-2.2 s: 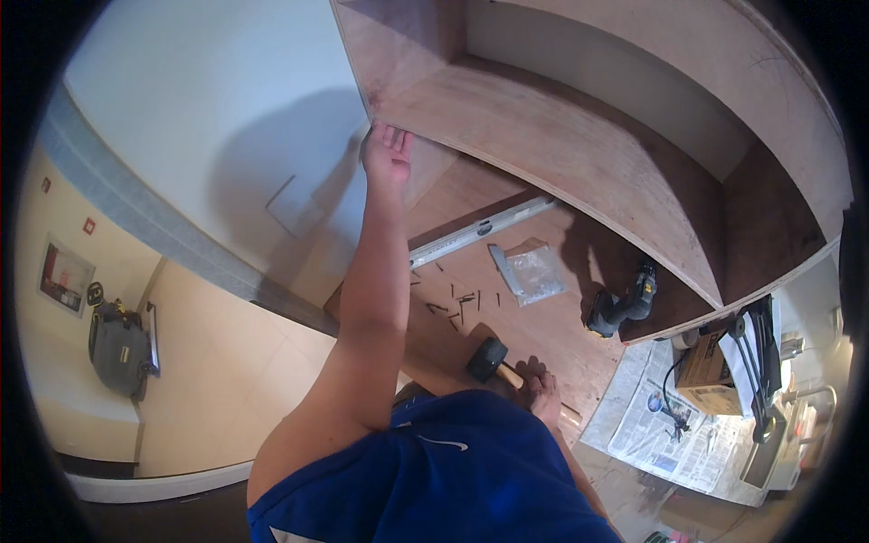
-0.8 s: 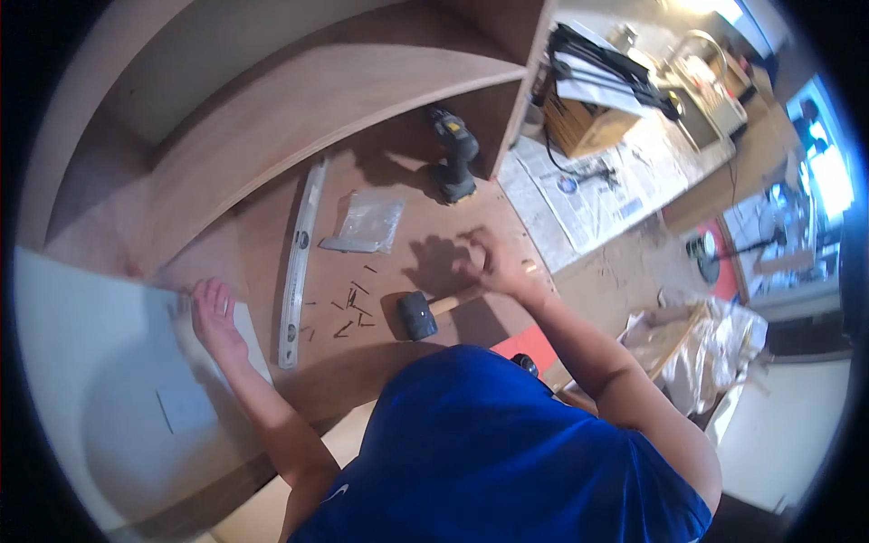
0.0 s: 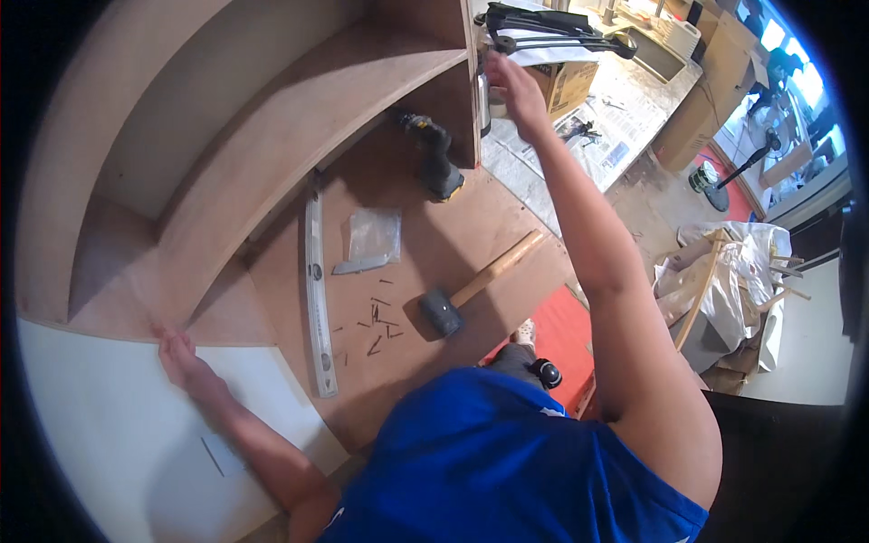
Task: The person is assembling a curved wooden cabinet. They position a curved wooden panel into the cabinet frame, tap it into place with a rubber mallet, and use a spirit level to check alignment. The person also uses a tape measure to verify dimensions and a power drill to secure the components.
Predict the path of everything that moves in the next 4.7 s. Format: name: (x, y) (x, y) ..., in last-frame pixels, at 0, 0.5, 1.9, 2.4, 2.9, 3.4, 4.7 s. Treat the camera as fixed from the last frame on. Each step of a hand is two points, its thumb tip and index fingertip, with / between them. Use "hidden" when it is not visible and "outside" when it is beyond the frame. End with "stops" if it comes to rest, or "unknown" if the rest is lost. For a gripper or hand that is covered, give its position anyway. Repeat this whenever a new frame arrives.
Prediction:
black rubber mallet with wooden handle: (459, 299) (463, 285) (546, 155) (466, 282) (454, 286) (457, 286) (466, 290)
plywood shelf panel: (292, 136) (292, 136) (292, 136) (292, 136) (230, 197) (241, 182) (306, 124)
left hand: (172, 331)/(170, 327) (489, 50)/(505, 23) (449, 70)/(438, 44) (186, 321)/(189, 308) (187, 325)/(194, 302) (187, 331)/(193, 311) (158, 334)/(176, 329)
right hand: (493, 73)/(481, 72) (476, 286)/(469, 272) (556, 174)/(557, 185) (509, 273)/(490, 261) (486, 294)/(472, 271) (492, 299)/(479, 274) (520, 282)/(521, 260)

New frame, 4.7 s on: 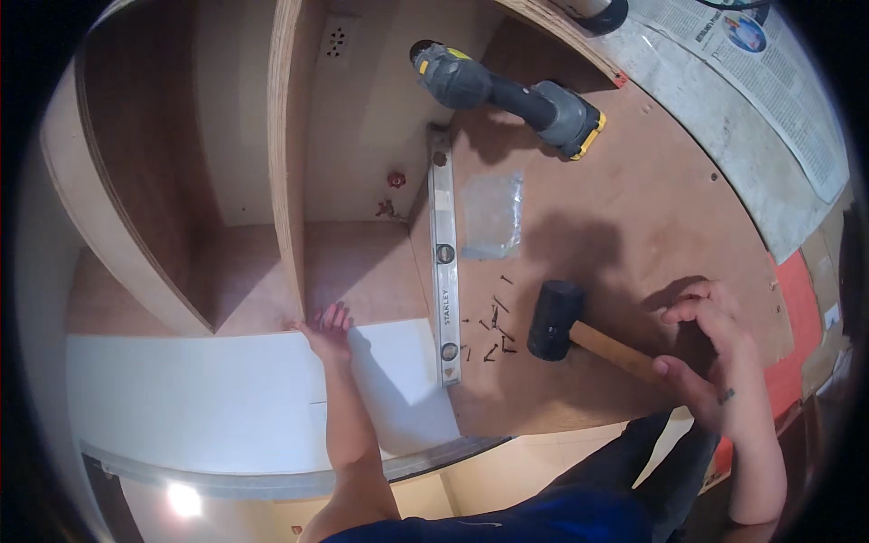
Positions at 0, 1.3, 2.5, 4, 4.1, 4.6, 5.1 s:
black rubber mallet with wooden handle: (587, 337) (587, 337) (587, 337) (485, 190) (486, 189) (445, 148) (445, 155)
plywood shelf panel: (296, 149) (222, 158) (384, 143) (377, 118) (374, 124) (360, 139) (353, 142)
left hand: (295, 322)/(321, 310) (318, 108)/(317, 93) (299, 291)/(318, 259) (306, 273)/(309, 250) (306, 273)/(310, 249) (310, 271)/(310, 257) (307, 270)/(308, 261)
right hand: (663, 363)/(680, 321) (703, 375)/(711, 305) (489, 237)/(507, 229) (431, 173)/(425, 164) (432, 170)/(427, 161) (383, 118)/(383, 110) (380, 111)/(381, 101)

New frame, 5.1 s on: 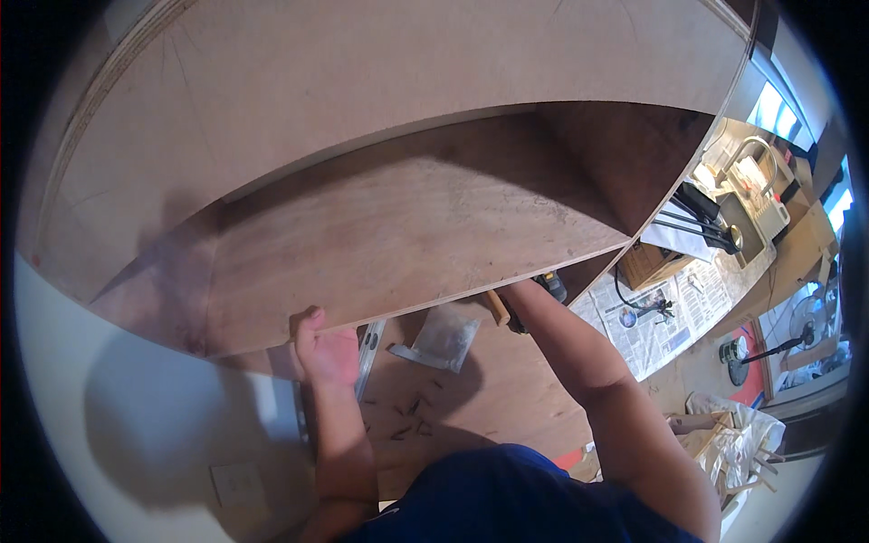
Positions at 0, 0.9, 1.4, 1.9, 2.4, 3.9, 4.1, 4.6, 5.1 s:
black rubber mallet with wooden handle: (497, 307) (594, 325) (616, 310) (595, 330) (481, 369) (493, 410) (489, 410) (493, 411) (480, 423)
plywood shelf panel: (411, 224) (500, 223) (494, 218) (473, 232) (323, 265) (507, 234) (507, 234) (507, 234) (463, 165)
left hand: (315, 313)/(318, 303) (297, 305)/(302, 271) (282, 301)/(286, 275) (291, 304)/(298, 274) (258, 333)/(265, 304) (409, 383)/(405, 349) (416, 391)/(419, 350) (412, 380)/(392, 343) (411, 144)/(404, 124)
right hand: (461, 233)/(454, 218) (586, 344)/(585, 333) (595, 310)/(605, 293) (581, 341)/(580, 330) (503, 403)/(499, 389) (511, 457)/(521, 418) (512, 458)/(517, 420) (518, 458)/(519, 421) (518, 461)/(515, 427)

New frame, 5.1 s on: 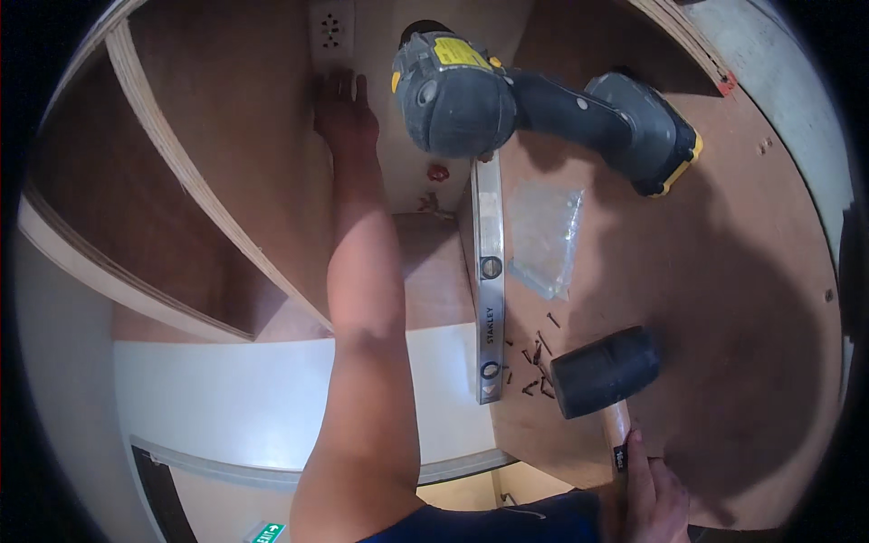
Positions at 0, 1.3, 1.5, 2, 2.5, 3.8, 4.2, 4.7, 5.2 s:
black rubber mallet with wooden handle: (612, 398) (632, 384) (630, 387) (643, 381) (664, 363) (555, 393) (555, 393) (724, 317) (257, 243)
plywood shelf panel: (231, 149) (247, 147) (237, 135) (281, 163) (281, 163) (340, 209) (375, 187) hidden hidden
left hand: (324, 86)/(323, 72) (354, 33)/(325, 25) (353, 40)/(330, 35) (430, 164)/(397, 138) (350, 312)/(315, 303) (369, 308)/(380, 296) (381, 274)/(382, 255) unknown
right hand: (618, 500)/(643, 434) (621, 502)/(659, 423) (626, 495)/(660, 425) (629, 500)/(666, 422) (664, 459)/(673, 399) (414, 388)/(393, 364) (337, 361)/(342, 350) (717, 379)/(746, 364) (258, 253)/(259, 238)

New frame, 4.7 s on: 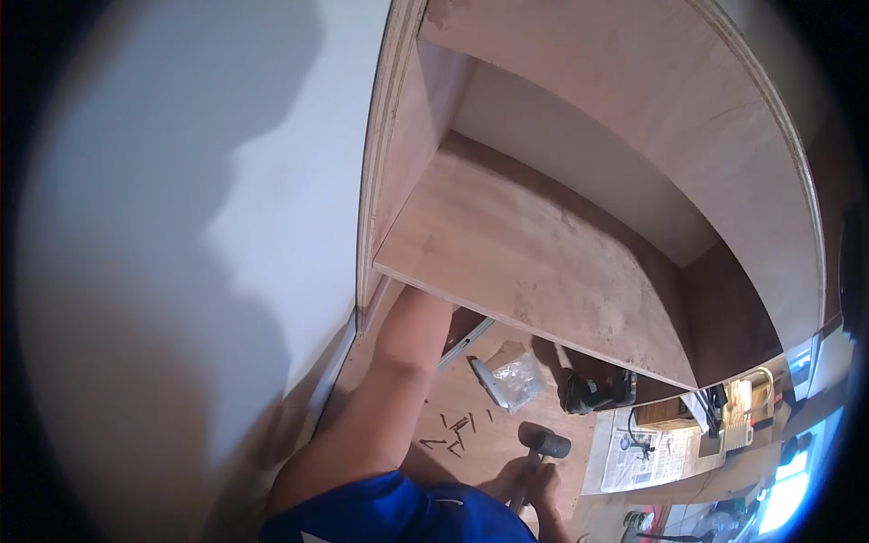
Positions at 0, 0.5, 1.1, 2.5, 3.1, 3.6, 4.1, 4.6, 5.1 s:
black rubber mallet with wooden handle: (539, 452) (600, 189) (485, 115) (546, 267) (544, 472) (518, 476) (519, 464) (526, 480) (526, 480)
plywood shelf panel: hidden hidden hidden hidden (569, 261) (574, 264) (582, 290) stops
right hand: (529, 471)/(543, 469) (609, 225)/(606, 206) (504, 143)/(496, 127) (578, 306)/(572, 278) (539, 481)/(533, 483) (512, 490)/(515, 482) (514, 480)/(521, 467) (351, 506)/(367, 444) (289, 476)/(309, 417)

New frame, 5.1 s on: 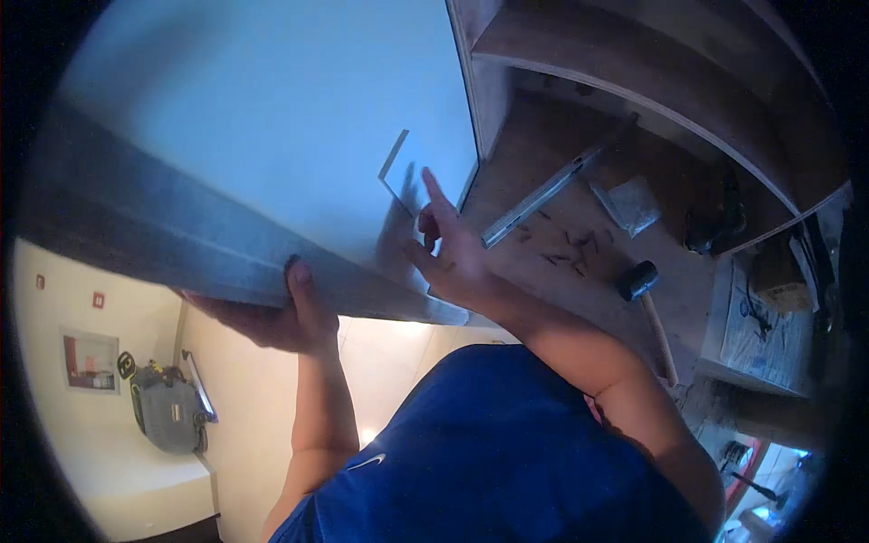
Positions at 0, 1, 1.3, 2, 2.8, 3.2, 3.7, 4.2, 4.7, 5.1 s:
silver spirit level: (557, 183) (557, 183) (557, 183) (557, 183) (557, 183) (557, 183) (557, 183) (577, 160) (595, 229) (724, 194)
left hand: (293, 257)/(180, 283) (303, 267)/(183, 261) (301, 270)/(183, 262) (300, 268)/(181, 266) (294, 268)/(184, 277) (292, 257)/(182, 268) (270, 264)/(183, 279) (547, 193)/(530, 174) (517, 307)/(501, 299) (597, 232)/(598, 198)
right hand: (408, 248)/(429, 171) (411, 245)/(432, 172) (413, 245)/(435, 166) (410, 253)/(441, 188) (404, 255)/(429, 201) (486, 293)/(486, 292) (550, 314)/(550, 298) (629, 348)/(628, 332) (737, 317)/(743, 288) (754, 199)/(752, 166)

